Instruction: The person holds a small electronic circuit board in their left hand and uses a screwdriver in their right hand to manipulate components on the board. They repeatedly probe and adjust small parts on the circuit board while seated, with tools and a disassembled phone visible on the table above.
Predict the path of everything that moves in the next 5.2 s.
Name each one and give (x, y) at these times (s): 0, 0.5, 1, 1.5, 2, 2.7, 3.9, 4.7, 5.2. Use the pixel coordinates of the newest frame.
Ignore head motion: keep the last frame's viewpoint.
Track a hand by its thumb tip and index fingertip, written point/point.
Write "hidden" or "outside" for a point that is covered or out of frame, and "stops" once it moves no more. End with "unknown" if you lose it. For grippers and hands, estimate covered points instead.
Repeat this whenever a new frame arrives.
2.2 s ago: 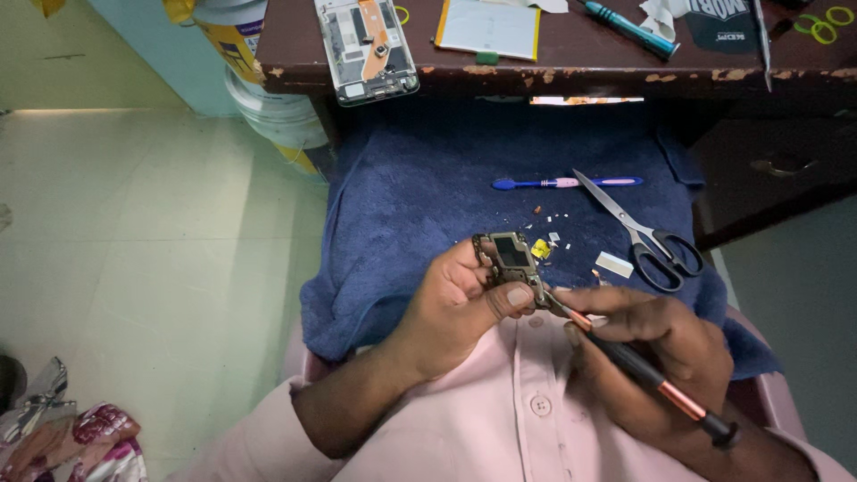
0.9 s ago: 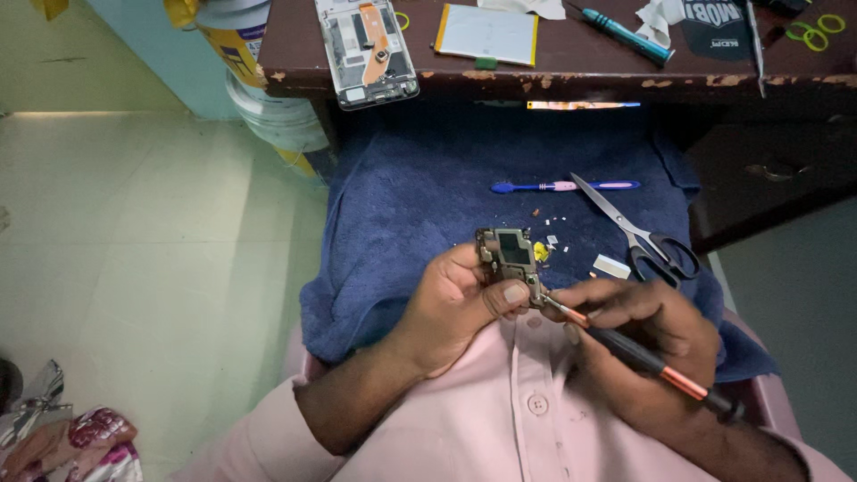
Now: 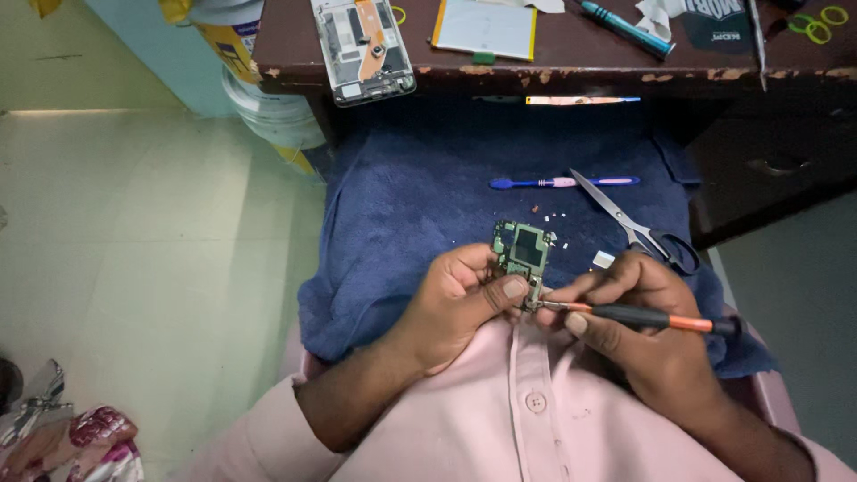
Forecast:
black and orange screwdriver: (637, 316) (641, 331) (632, 319) (637, 324) (621, 301) (622, 340) (628, 351) stops
right hand: (575, 314)/(600, 307) (578, 316)/(601, 306) (571, 309)/(589, 306) (578, 321)/(602, 314) (577, 307)/(590, 289) (556, 333)/(573, 326) (566, 329)/(582, 325) stops

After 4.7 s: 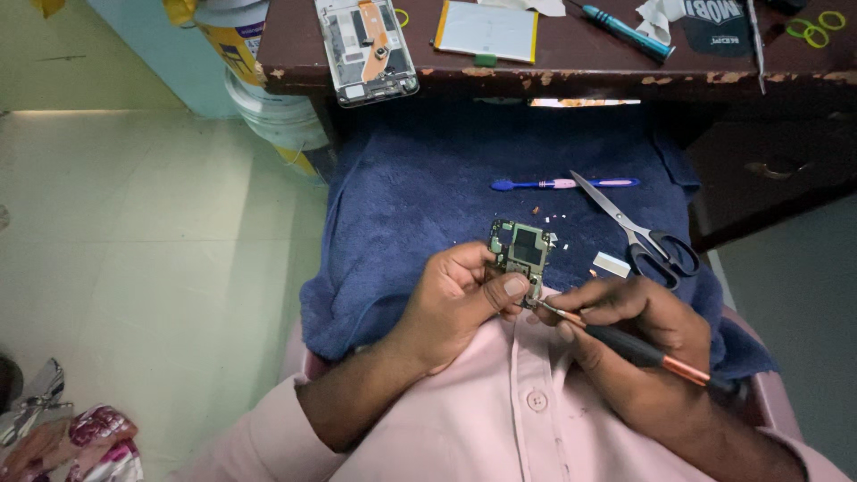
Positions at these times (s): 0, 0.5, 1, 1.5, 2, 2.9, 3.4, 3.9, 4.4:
black and orange screwdriver: (635, 349) (636, 347) (639, 353) (643, 337) (641, 351) (629, 312) (643, 333) (646, 339) (643, 356)
left hand: (520, 281)/(525, 276) (519, 282)/(529, 282) (523, 286)/(530, 281) (524, 286)/(532, 286) (523, 287)/(528, 287) (519, 281)/(532, 278) (524, 284)/(532, 259) (524, 292)/(517, 254) (529, 295)/(516, 255)
right hand: (569, 329)/(587, 321) (571, 326)/(586, 320) (572, 329)/(589, 324) (579, 324)/(598, 320) (571, 331)/(590, 327) (574, 317)/(594, 306) (578, 315)/(605, 299) (583, 316)/(607, 309) (577, 321)/(603, 318)

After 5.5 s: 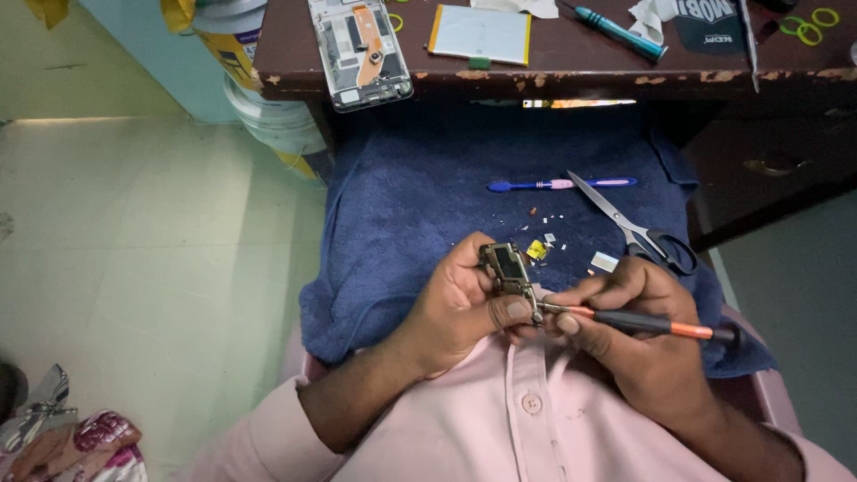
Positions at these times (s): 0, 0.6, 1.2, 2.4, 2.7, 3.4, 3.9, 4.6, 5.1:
black and orange screwdriver: (637, 321) (636, 327) (634, 329) (633, 338) (635, 315) (629, 338) (634, 318) (620, 327) (629, 322)
left hand: (521, 303)/(509, 272) (514, 285)/(511, 247) (514, 284)/(512, 254) (519, 291)/(511, 269) (517, 292)/(512, 268) (518, 291)/(512, 265) (520, 299)/(517, 276) (517, 280)/(516, 256) (517, 283)/(521, 267)
right hand: (571, 314)/(603, 310) (574, 309)/(598, 302) (571, 313)/(593, 304) (569, 314)/(590, 313) (569, 309)/(598, 305) (565, 317)/(588, 316) (571, 317)/(596, 311) (565, 317)/(578, 303) (574, 305)/(600, 297)

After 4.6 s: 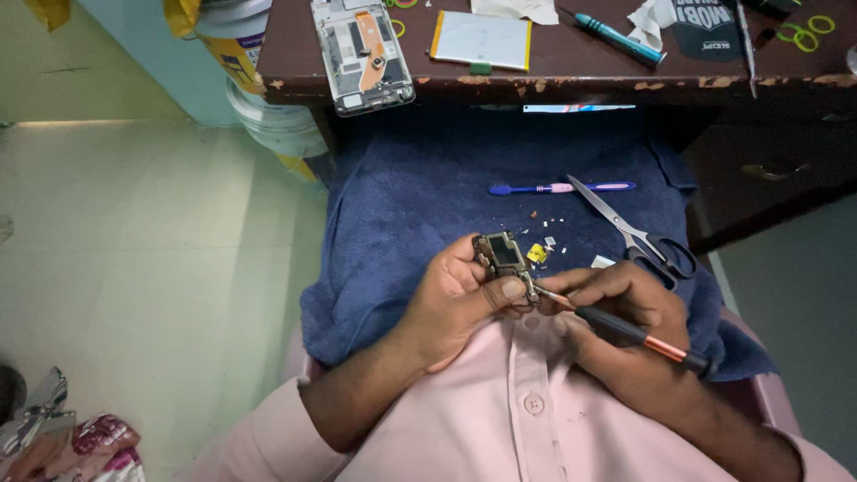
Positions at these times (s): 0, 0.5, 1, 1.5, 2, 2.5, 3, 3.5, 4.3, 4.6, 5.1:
small green circuit board: (505, 262) (508, 264) (506, 267) (507, 273) (512, 270) (506, 271) (509, 283) (509, 283) (511, 283) (504, 264) (501, 261)
black and orange screwdriver: (620, 329) (629, 324) (627, 328) (627, 309) (637, 324) (633, 329) (632, 325) (631, 324) (630, 325) (636, 326) (627, 329)
left hand: (518, 282)/(516, 259) (518, 285)/(522, 270) (516, 288)/(519, 267) (516, 295)/(521, 275) (521, 293)/(526, 277) (516, 293)/(519, 277) (519, 305)/(522, 287) (520, 305)/(525, 289) (523, 304)/(525, 286) (513, 284)/(520, 268) (511, 284)/(516, 269)
right hand: (566, 319)/(578, 306) (575, 308)/(600, 299) (571, 312)/(596, 306) (576, 303)/(606, 296) (587, 316)/(612, 306) (578, 316)/(606, 308) (579, 319)/(604, 311) (579, 319)/(603, 310) (572, 319)/(599, 312) (579, 314)/(605, 304) (568, 318)/(592, 309)

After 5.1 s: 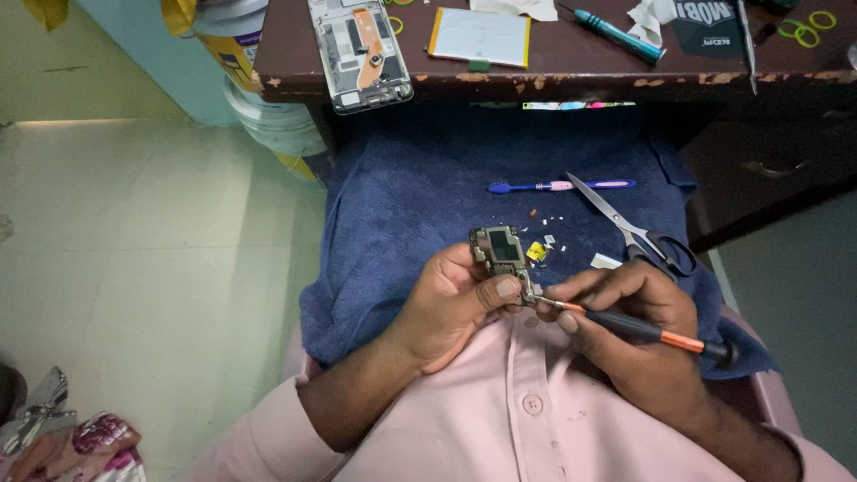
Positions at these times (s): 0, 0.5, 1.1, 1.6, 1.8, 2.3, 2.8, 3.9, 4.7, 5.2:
small green circuit board: (502, 258) (504, 258) (505, 260) (509, 261) (516, 269) (517, 267) (515, 264) (505, 256) (509, 258) (519, 253)
black and orange screwdriver: (629, 327) (628, 329) (627, 328) (623, 326) (625, 317) (619, 310) (624, 318) (625, 324) (619, 337) (581, 339)
left hand: (512, 282)/(517, 266) (509, 278)/(521, 263) (510, 281)/(521, 269) (515, 283)/(526, 269) (518, 290)/(528, 280) (516, 283)/(526, 280) (516, 280)/(529, 273) (508, 272)/(520, 263) (512, 278)/(522, 265) (523, 272)/(530, 268)
right hand: (570, 315)/(593, 307) (568, 314)/(591, 306) (569, 316)/(589, 308) (564, 314)/(586, 311) (566, 318)/(590, 311) (566, 316)/(585, 302) (562, 316)/(585, 310) (568, 317)/(588, 306) (559, 324)/(577, 316) (530, 366)/(548, 355)

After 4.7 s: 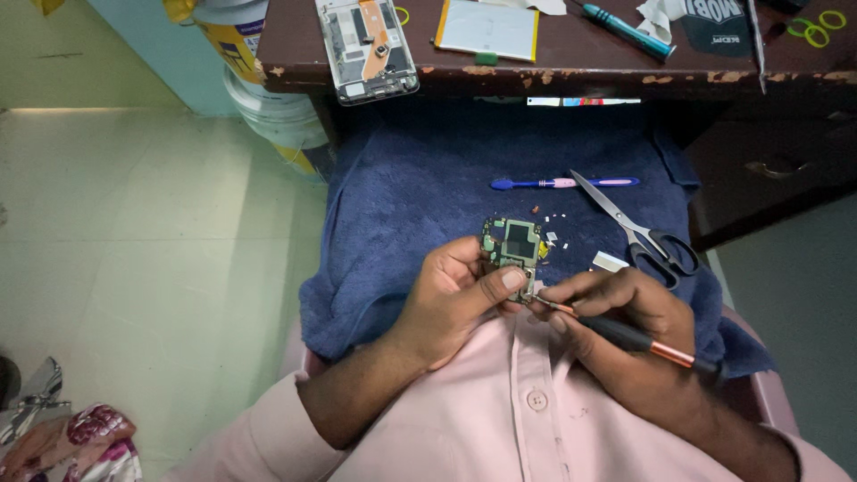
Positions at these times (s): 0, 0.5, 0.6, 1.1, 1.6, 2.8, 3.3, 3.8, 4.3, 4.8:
small green circuit board: (513, 253) (523, 249) (508, 247) (516, 252) (521, 259) (533, 269) (516, 250) (508, 245) (519, 254) (510, 250)
black and orange screwdriver: (624, 335) (584, 337) (621, 324) (628, 318) (626, 317) (623, 302) (624, 316) (623, 312) (620, 301) (620, 313)
left hand: (515, 273)/(526, 260) (526, 267)/(534, 263) (512, 264)/(524, 252) (511, 265)/(522, 263) (520, 277)/(528, 274) (525, 281)/(534, 285) (514, 264)/(524, 261) (514, 262)/(522, 258) (517, 271)/(524, 271) (513, 263)/(522, 262)
right hand: (563, 320)/(581, 313) (533, 363)/(550, 352) (554, 338)/(580, 322) (562, 313)/(587, 303) (563, 312)/(584, 309) (567, 308)/(583, 297) (563, 308)/(581, 301) (560, 298)/(579, 297) (563, 302)/(579, 295) (557, 306)/(573, 301)

